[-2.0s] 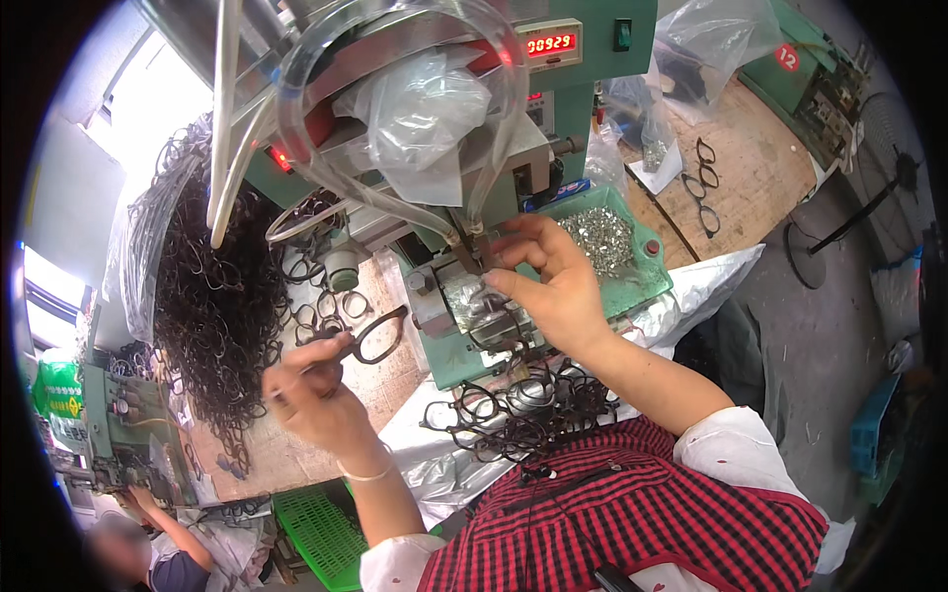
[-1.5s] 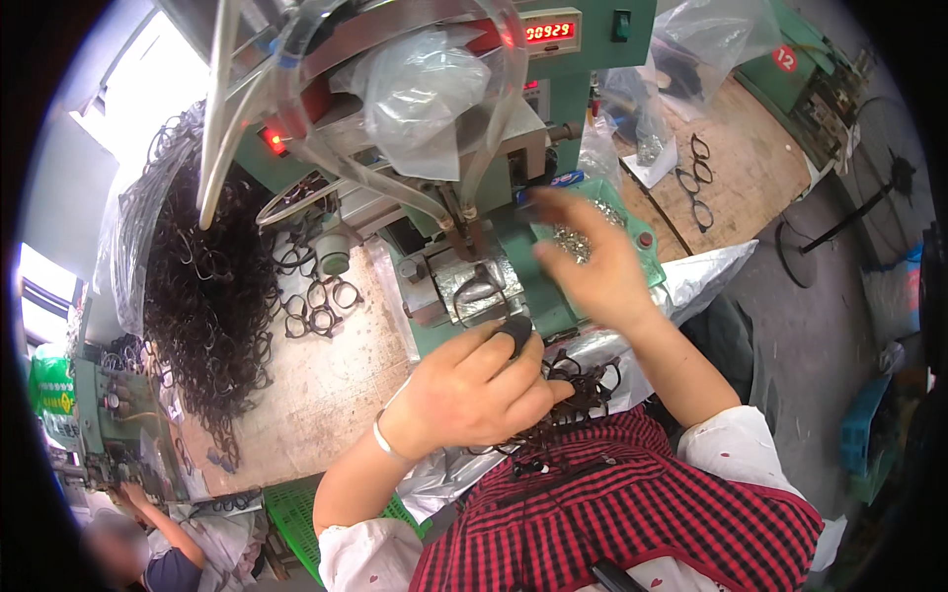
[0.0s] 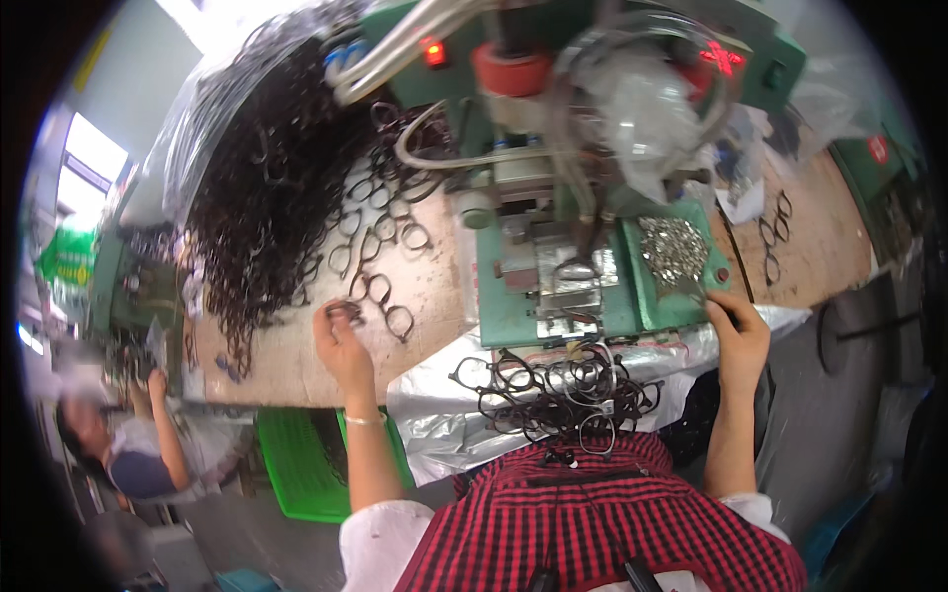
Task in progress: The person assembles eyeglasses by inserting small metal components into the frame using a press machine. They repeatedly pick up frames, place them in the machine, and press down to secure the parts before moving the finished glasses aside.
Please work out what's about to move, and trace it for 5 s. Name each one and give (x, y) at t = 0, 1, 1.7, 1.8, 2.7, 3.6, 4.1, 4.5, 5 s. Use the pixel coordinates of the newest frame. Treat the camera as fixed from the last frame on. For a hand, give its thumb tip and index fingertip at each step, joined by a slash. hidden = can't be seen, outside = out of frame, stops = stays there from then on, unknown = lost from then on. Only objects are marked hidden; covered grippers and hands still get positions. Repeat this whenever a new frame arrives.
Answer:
dark eyeglass frame: (347, 312) (427, 221) (578, 307) (578, 307) (578, 307) (578, 307) hidden hidden hidden
dark eyeglass frame: hidden hidden hidden hidden (317, 327) (423, 207) (584, 290) (575, 293) (581, 307)
left hand: (343, 308)/(349, 306) (424, 237)/(434, 215) (539, 373)/(541, 353) (487, 365)/(477, 346) (290, 305)/(301, 306) (414, 224)/(416, 200) (570, 355)/(597, 339) (567, 369)/(583, 345) (336, 221)/(316, 225)
right hand: (706, 306)/(706, 292) (580, 256)/(596, 206) (675, 258)/(682, 246) (677, 259)/(683, 249) (710, 301)/(712, 292) (584, 253)/(608, 197) (711, 245)/(723, 221) (663, 259)/(672, 249) (664, 242)/(667, 234)

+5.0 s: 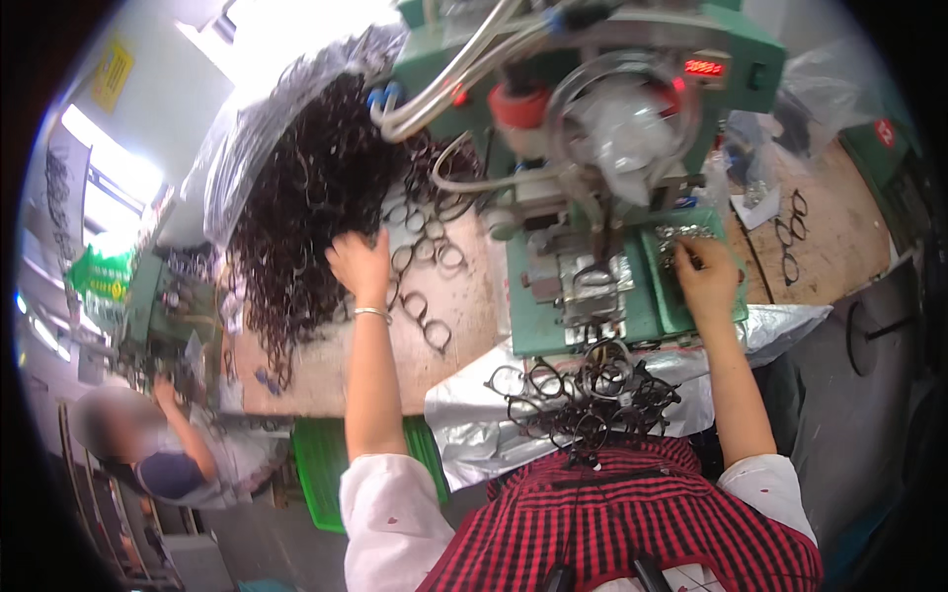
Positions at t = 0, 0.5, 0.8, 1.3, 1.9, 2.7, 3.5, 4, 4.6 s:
dark eyeglass frame: hidden (333, 284) (428, 271) (608, 477) (593, 298) (596, 312) (596, 312) hidden hidden
dark eyeglass frame: hidden hidden hidden hidden hidden (423, 234) (440, 300) (565, 475) (593, 298)
left hand: (376, 245)/(357, 249) (308, 270)/(319, 268) (399, 258)/(408, 252) (608, 477)/(617, 468) (594, 360)/(613, 341) (414, 213)/(417, 218) (425, 300)/(431, 291) (590, 466)/(596, 455) (602, 356)/(614, 337)
right hand: (681, 252)/(682, 244) (729, 307)/(732, 295) (615, 255)/(630, 220) (594, 268)/(613, 221) (680, 263)/(685, 245) (674, 241)/(675, 231) (609, 262)/(624, 227) (614, 279)/(624, 229) (690, 261)/(692, 253)

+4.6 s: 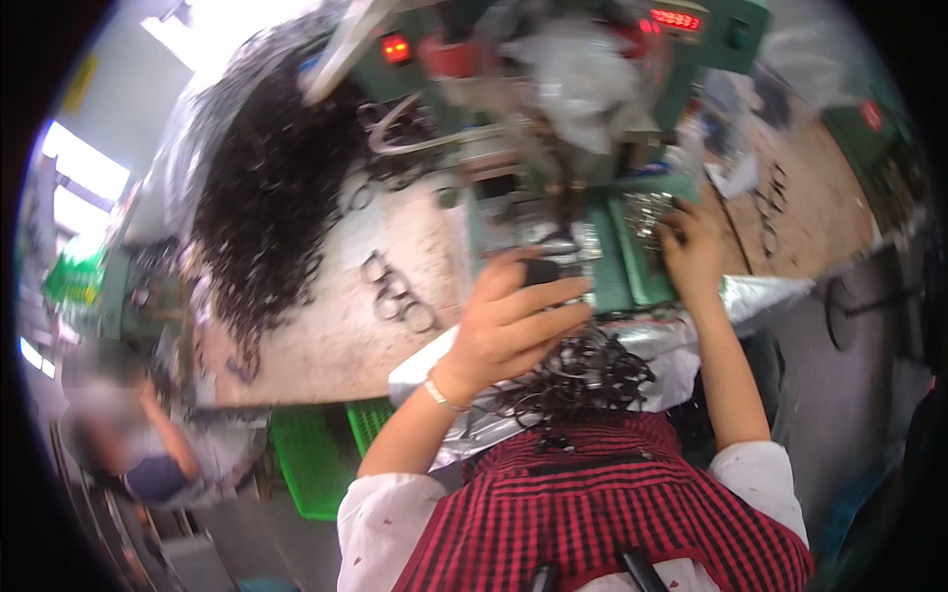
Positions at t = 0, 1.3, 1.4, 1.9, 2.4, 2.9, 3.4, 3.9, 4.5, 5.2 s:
dark eyeglass frame: hidden (352, 267) (350, 286) (381, 340) (424, 237) (374, 226) (388, 211) (475, 440) (478, 392) (584, 289)
white paper slip: (353, 249) (359, 225) (350, 235) (377, 265) (339, 135) (309, 122) (326, 127) (485, 339) (629, 333) (682, 333)
left hand: (571, 330)/(583, 309) (361, 257)/(354, 252) (349, 265)/(342, 259) (371, 312)/(383, 324) (389, 190)/(401, 167) (350, 188)/(351, 161) (362, 172)/(376, 152) (436, 328)/(482, 331) (539, 347)/(575, 363) (651, 277)/(648, 294)
right hand: (667, 230)/(670, 221) (606, 214)/(606, 192) (583, 214)/(594, 183) (555, 223)/(579, 171) (591, 220)/(595, 206) (561, 227)/(584, 185) (560, 225)/(575, 190) (622, 251)/(612, 212) (681, 301)/(667, 277) (731, 328)/(731, 298)

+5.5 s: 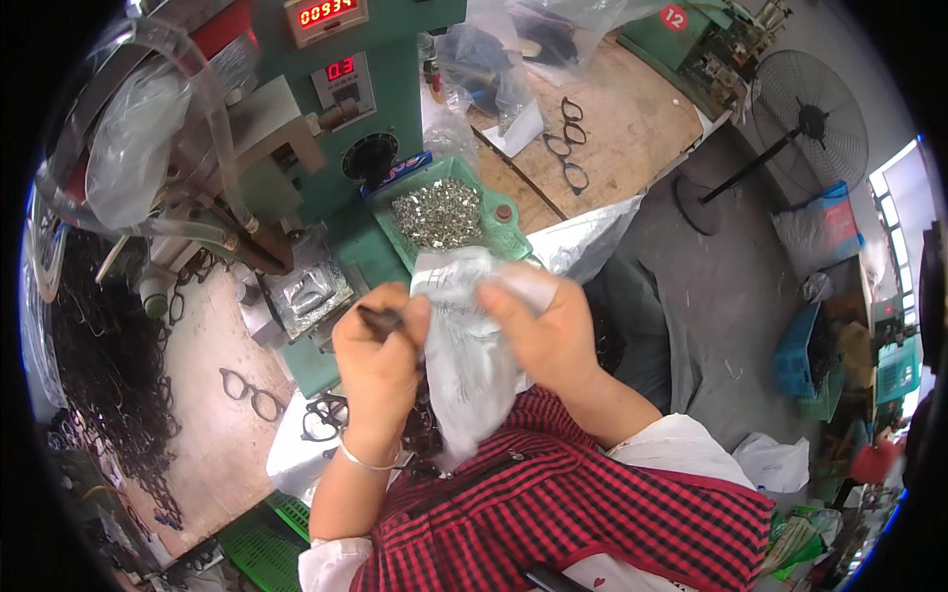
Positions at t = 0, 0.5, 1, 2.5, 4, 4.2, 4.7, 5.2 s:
dark eyeglass frame: (382, 321) (388, 344) (273, 402) (331, 332) (331, 332) hidden hidden hidden
white paper slip: (468, 343) (513, 331) (600, 391) hidden hidden hidden hidden hidden
dark eyeglass frame: hidden hidden hidden hidden (217, 390) (377, 515) (318, 323) (330, 332)
left hand: (422, 305)/(419, 330) (382, 315)/(412, 339) (255, 388)/(267, 380) (252, 394)/(245, 362) (209, 408)/(221, 372) (402, 491)/(411, 467) (365, 381)/(367, 349) (246, 428)/(241, 412)
right hand: (469, 317)/(467, 277) (553, 252)/(548, 277) (597, 370)/(600, 375) (459, 225)/(465, 220) (317, 274)/(321, 221) (317, 293)/(314, 224) (484, 256)/(487, 226) (446, 221)/(449, 212)

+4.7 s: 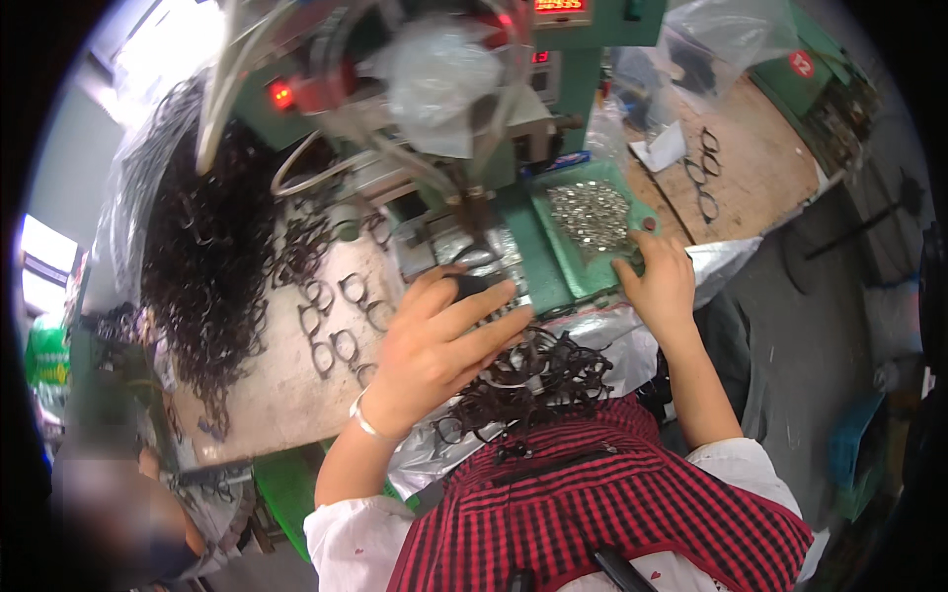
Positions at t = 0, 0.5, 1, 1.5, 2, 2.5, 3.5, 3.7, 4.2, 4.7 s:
dark eyeglass frame: hidden hidden (306, 263) (316, 276) (541, 495) (482, 279) (491, 293) stops
dark eyeglass frame: (355, 360) (355, 360) (355, 360) (355, 360) (355, 360) (355, 360) (319, 358) (307, 317) (403, 363) (425, 314)
left hand: (510, 343)/(528, 313) (347, 363)/(347, 347) (306, 272)/(298, 267) (310, 280)/(310, 265) (533, 502)/(544, 494) (493, 329)/(511, 315) (311, 338)/(311, 333) (296, 311)/(297, 305) (420, 393)/(430, 368) (458, 367)/(450, 350)
right hand: (625, 260)/(633, 233) (602, 219)/(606, 211) (608, 224)/(608, 214) (508, 215)/(511, 183) (475, 240)/(485, 188) (612, 222)/(613, 204) (666, 255)/(668, 248) (581, 242)/(579, 230) (502, 230)/(513, 189) (551, 222)/(553, 183)

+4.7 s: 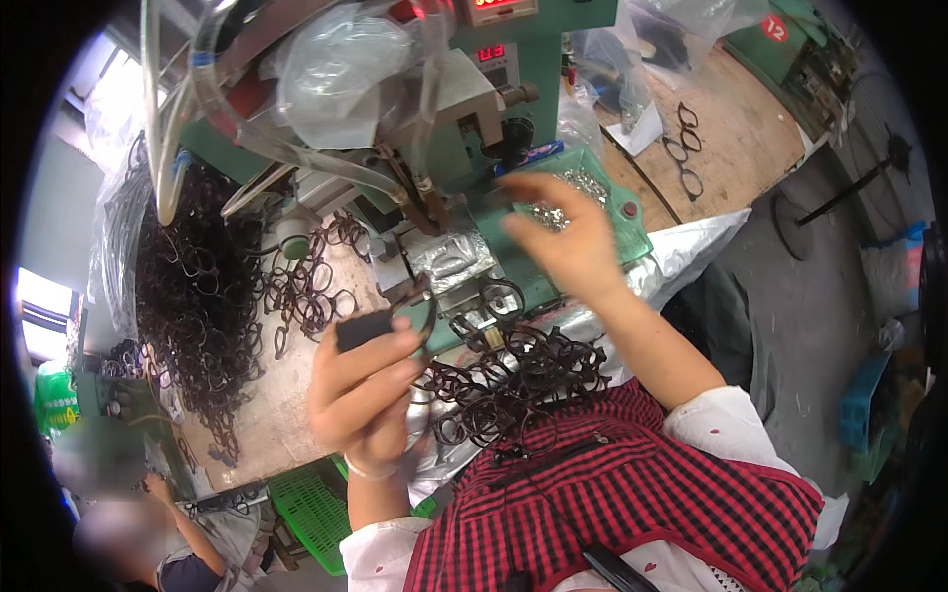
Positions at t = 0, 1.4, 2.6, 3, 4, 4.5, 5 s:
dark eyeglass frame: (403, 329) (495, 264) hidden hidden hidden hidden hidden
dark eyeglass frame: hidden (297, 314) (293, 257) (307, 316) (312, 287) (458, 282) (457, 294)
left hand: (429, 384)/(417, 370) (298, 307)/(296, 306) (279, 274)/(284, 249) (286, 333)/(290, 315) (319, 296)/(328, 282) (474, 346)/(491, 321) (281, 348)/(270, 332)
right hand: (515, 222)/(513, 181) (627, 210)/(625, 199) (453, 241)/(457, 196) (450, 246)/(455, 226) (459, 254)/(452, 190) (611, 210)/(611, 188) (591, 206)/(591, 195)

